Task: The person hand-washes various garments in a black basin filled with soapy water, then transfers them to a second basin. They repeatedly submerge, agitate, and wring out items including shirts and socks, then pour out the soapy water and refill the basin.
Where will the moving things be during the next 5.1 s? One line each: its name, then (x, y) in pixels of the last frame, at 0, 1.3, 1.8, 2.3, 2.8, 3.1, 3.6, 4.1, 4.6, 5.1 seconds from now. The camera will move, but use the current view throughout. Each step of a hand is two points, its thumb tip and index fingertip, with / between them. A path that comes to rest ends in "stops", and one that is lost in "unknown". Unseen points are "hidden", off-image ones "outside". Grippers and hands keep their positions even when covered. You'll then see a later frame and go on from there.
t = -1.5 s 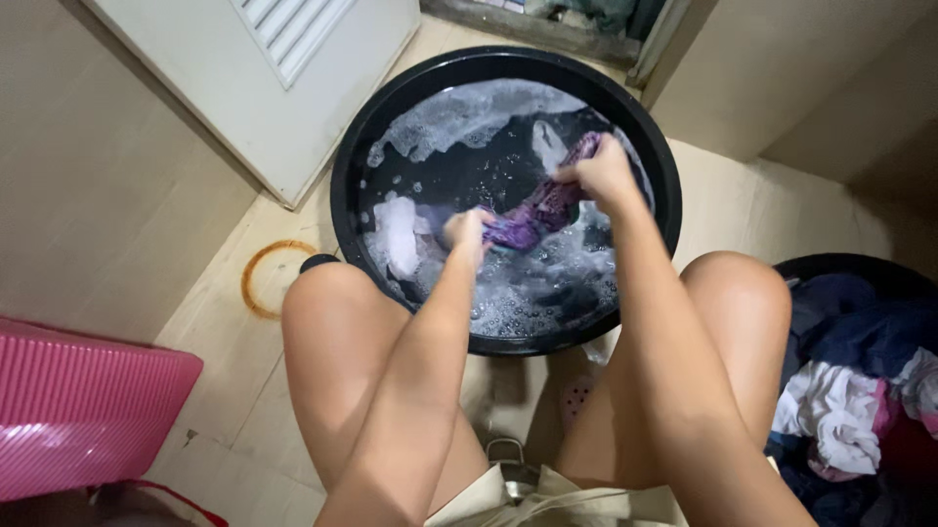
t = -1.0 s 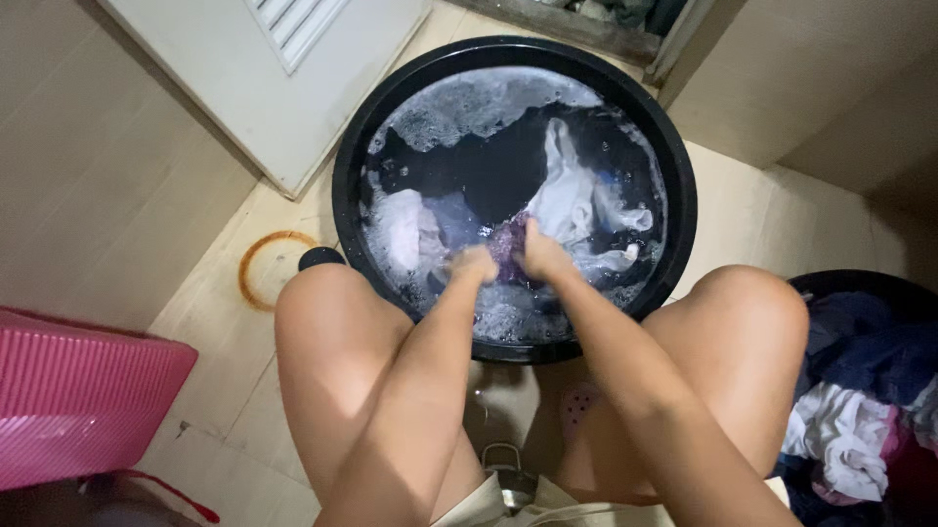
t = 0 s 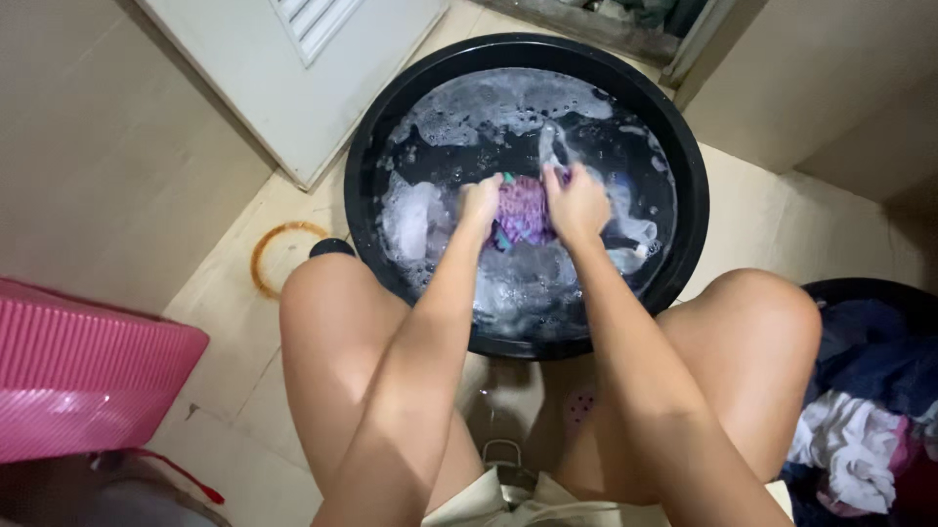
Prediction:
purple patterned garment: (522, 209) (539, 154) (553, 182) (516, 177) (521, 189) (755, 174) (936, 472) (908, 463) stops
white sock: (554, 146) (554, 146) (554, 146) (554, 146) (554, 146) (554, 146) (554, 146) (554, 146) (554, 146) (535, 196)
left hand: (489, 175)/(496, 185) (531, 145)/(533, 108) (555, 117)/(553, 119) (487, 150)/(502, 155) (509, 152)/(527, 161) (556, 128)/(577, 146) (570, 157)/(579, 167) (519, 158)/(525, 162) (508, 187)/(508, 189) (548, 237)/(539, 232)
right hand: (543, 172)/(562, 172) (590, 124)/(553, 136) (577, 136)/(533, 136) (537, 151)/(544, 167) (525, 153)/(543, 161) (732, 128)/(773, 139) (879, 412)/outside (722, 250)/(709, 250) outside (537, 252)/(515, 244)

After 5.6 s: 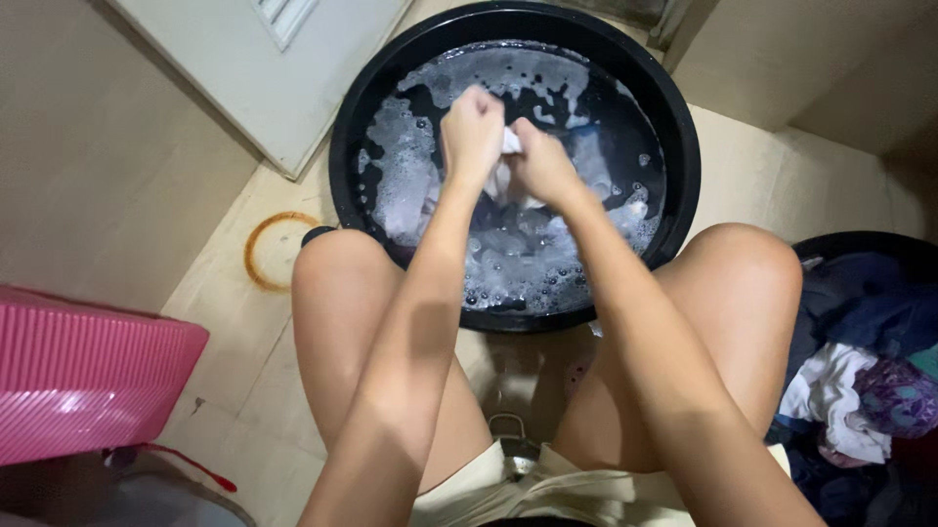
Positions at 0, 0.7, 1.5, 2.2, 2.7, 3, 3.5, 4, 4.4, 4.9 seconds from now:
white sock: (506, 161) (507, 154) (499, 163) (489, 178) (546, 126) (877, 160) (784, 442) hidden hidden hidden
left hand: (496, 112)/(497, 117) (512, 184)/(519, 153) (500, 70)/(516, 74) (490, 123)/(493, 139) (538, 72)/(544, 83) (620, 66)/(634, 87) (600, 137)/(602, 148) (528, 136)/(529, 137) (435, 171)/(426, 171) (446, 175)/(447, 160)
right hand: (510, 162)/(513, 141) (507, 97)/(503, 101) (521, 119)/(491, 121) (475, 185)/(494, 173) (526, 151)/(569, 108) (754, 186)/(881, 139) (746, 451)/(755, 444) (643, 120)/(653, 102) (483, 197)/(492, 183) (467, 200)/(488, 191)

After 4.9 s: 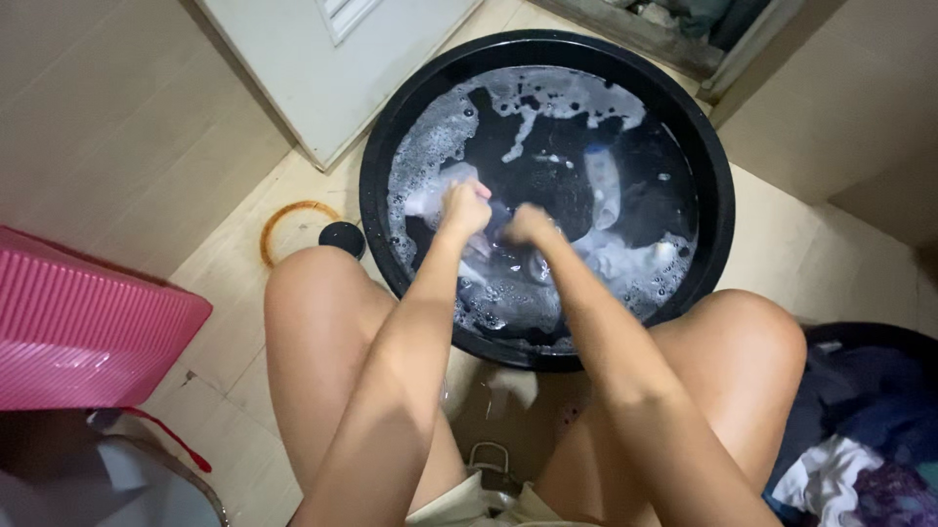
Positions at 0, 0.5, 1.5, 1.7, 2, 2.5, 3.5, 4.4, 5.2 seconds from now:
gray-blue garment: (497, 227) (571, 213) (545, 253) (541, 215) (589, 172) (572, 157) (579, 181) (548, 181) (576, 174)
left hand: (482, 206)/(485, 192) (515, 234)/(501, 202) (534, 271)/(507, 217) (553, 275)/(497, 196) (564, 250)/(555, 217) (554, 134)/(586, 72) (511, 100)/(573, 114) (546, 127)/(556, 135) (536, 126)/(558, 137)
right hand: (497, 234)/(519, 228) (599, 143)/(618, 145) (541, 206)/(540, 206) (574, 129)/(582, 131) (684, 70)/(686, 79) (632, 160)/(606, 190) (628, 159)/(570, 143) (573, 143)/(581, 151) (553, 155)/(589, 152)

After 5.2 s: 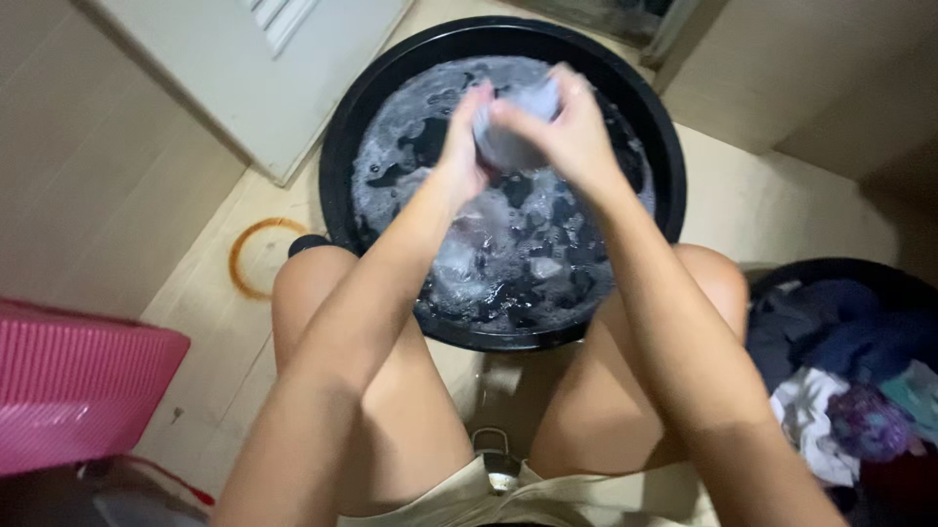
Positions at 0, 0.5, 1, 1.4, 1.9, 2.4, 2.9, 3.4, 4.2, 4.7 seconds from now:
gray-blue garment: (516, 124) outside outside outside stops
pale lilac patterned garment: (476, 227) (476, 227) (476, 227) (476, 227) (453, 208) (457, 224) (491, 166) (491, 135) (481, 153) (499, 133)
left hand: (483, 99)/(507, 108) (612, 125)/(618, 144) (635, 154)/(633, 180) (574, 137)/(574, 155) (451, 138)/(440, 134) (440, 159)/(438, 150) (501, 203)/(505, 189) (495, 72)/(497, 80) (488, 103)/(489, 121) (505, 79)/(508, 90)
right hand: (498, 117)/(532, 111) (799, 237)/(890, 216) (820, 515)/outside (825, 367)/(852, 375) (472, 218)/(480, 198) (465, 229)/(469, 221) (505, 79)/(529, 94) (522, 100)/(481, 115) (460, 174)/(469, 161) (487, 169)/(520, 138)

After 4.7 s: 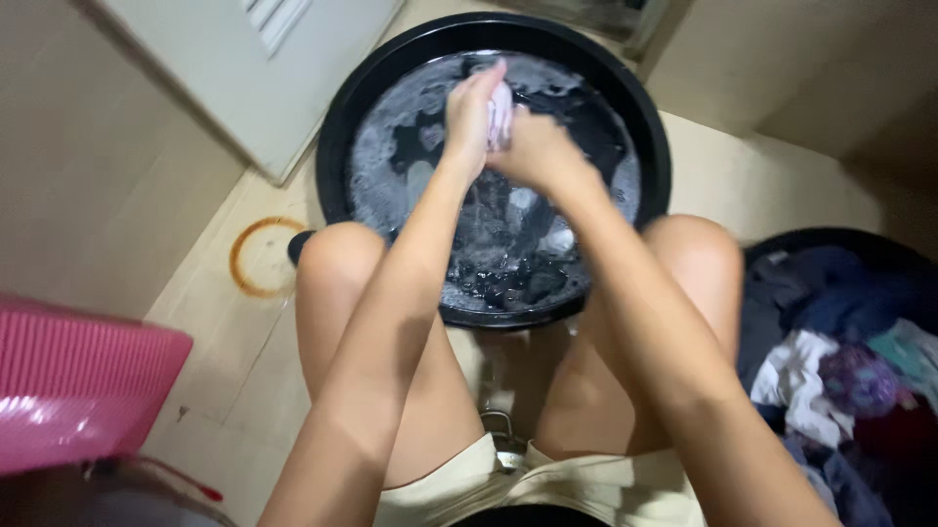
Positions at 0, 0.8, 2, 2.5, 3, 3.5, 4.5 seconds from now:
pale lilac patterned garment: (500, 117) (725, 423) hidden hidden hidden hidden hidden
white socks with blue tip: (528, 162) (528, 162) (528, 162) (440, 181) (427, 217) (457, 137) (483, 161)
left hand: (501, 68)/(503, 79) (576, 104)/(579, 134) (428, 88)/(409, 99) (437, 86)/(416, 94) (411, 60)/(406, 76) (447, 86)/(480, 115) (469, 109)/(491, 113)
right hand: (487, 155)/(517, 125) (709, 403)/(720, 411) (474, 194)/(515, 171) (404, 231)/(404, 200) (427, 193)/(424, 191) (468, 70)/(457, 76) (476, 82)/(478, 119)

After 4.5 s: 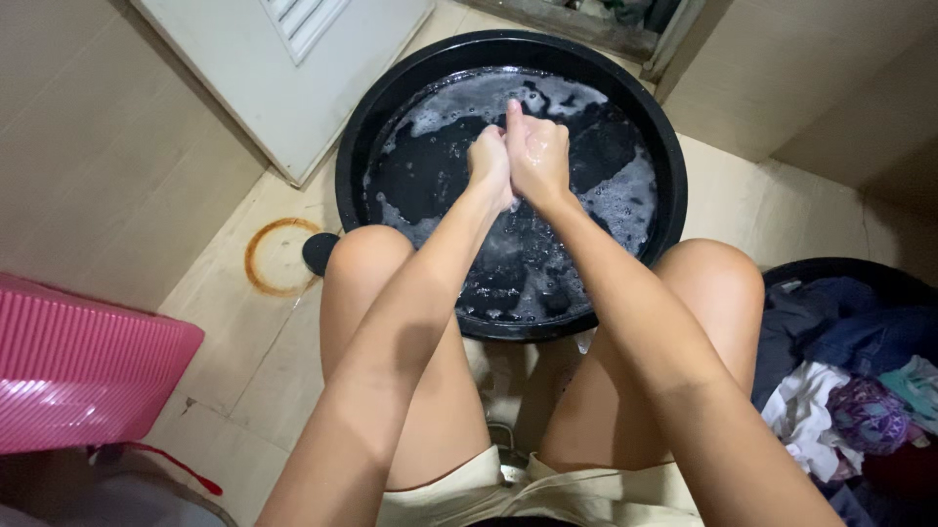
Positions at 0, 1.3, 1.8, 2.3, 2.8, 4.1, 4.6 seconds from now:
white socks with blue tip: (510, 176) (752, 397) (763, 396) (776, 394) (776, 394) hidden hidden
left hand: (497, 126)/(518, 131) (572, 142)/(573, 161) (507, 145)/(498, 157) (367, 167)/(351, 160) (365, 161)/(355, 169) (373, 154)/(354, 153) (378, 145)/(359, 141)
right hand: (510, 101)/(508, 136) (757, 406)/(764, 392) (524, 174)/(542, 163) (418, 274)/(440, 272) (387, 305)/(401, 267) (436, 310)/(425, 263) (446, 310)/(432, 263)

